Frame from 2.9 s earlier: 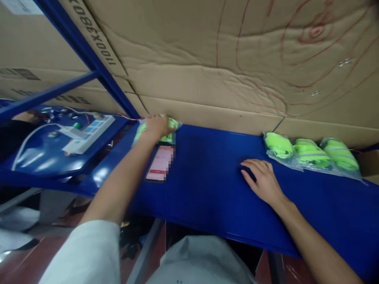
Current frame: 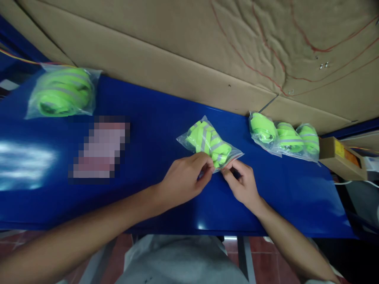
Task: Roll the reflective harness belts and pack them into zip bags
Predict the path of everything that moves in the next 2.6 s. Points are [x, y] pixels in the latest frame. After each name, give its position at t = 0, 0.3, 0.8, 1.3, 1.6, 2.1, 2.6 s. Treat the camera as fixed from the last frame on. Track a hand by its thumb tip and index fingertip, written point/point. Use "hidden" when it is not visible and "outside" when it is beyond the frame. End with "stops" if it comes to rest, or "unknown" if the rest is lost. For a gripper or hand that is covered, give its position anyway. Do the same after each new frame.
zip bag with neon reflective harness belt: [208, 144] [208, 146] [205, 142] [204, 142] [199, 146] [206, 152] [209, 148]
left hand: [210, 168]/[210, 171] [216, 178]/[208, 179] [202, 153]/[196, 160] [215, 169]/[212, 171] [216, 178]/[215, 176] [203, 174]/[215, 138] [204, 161]/[209, 132]
right hand: [223, 169]/[226, 178] [222, 174]/[225, 184] [227, 166]/[236, 179] [223, 169]/[225, 157] [216, 171]/[220, 162] [212, 171]/[220, 153] [230, 157]/[236, 158]

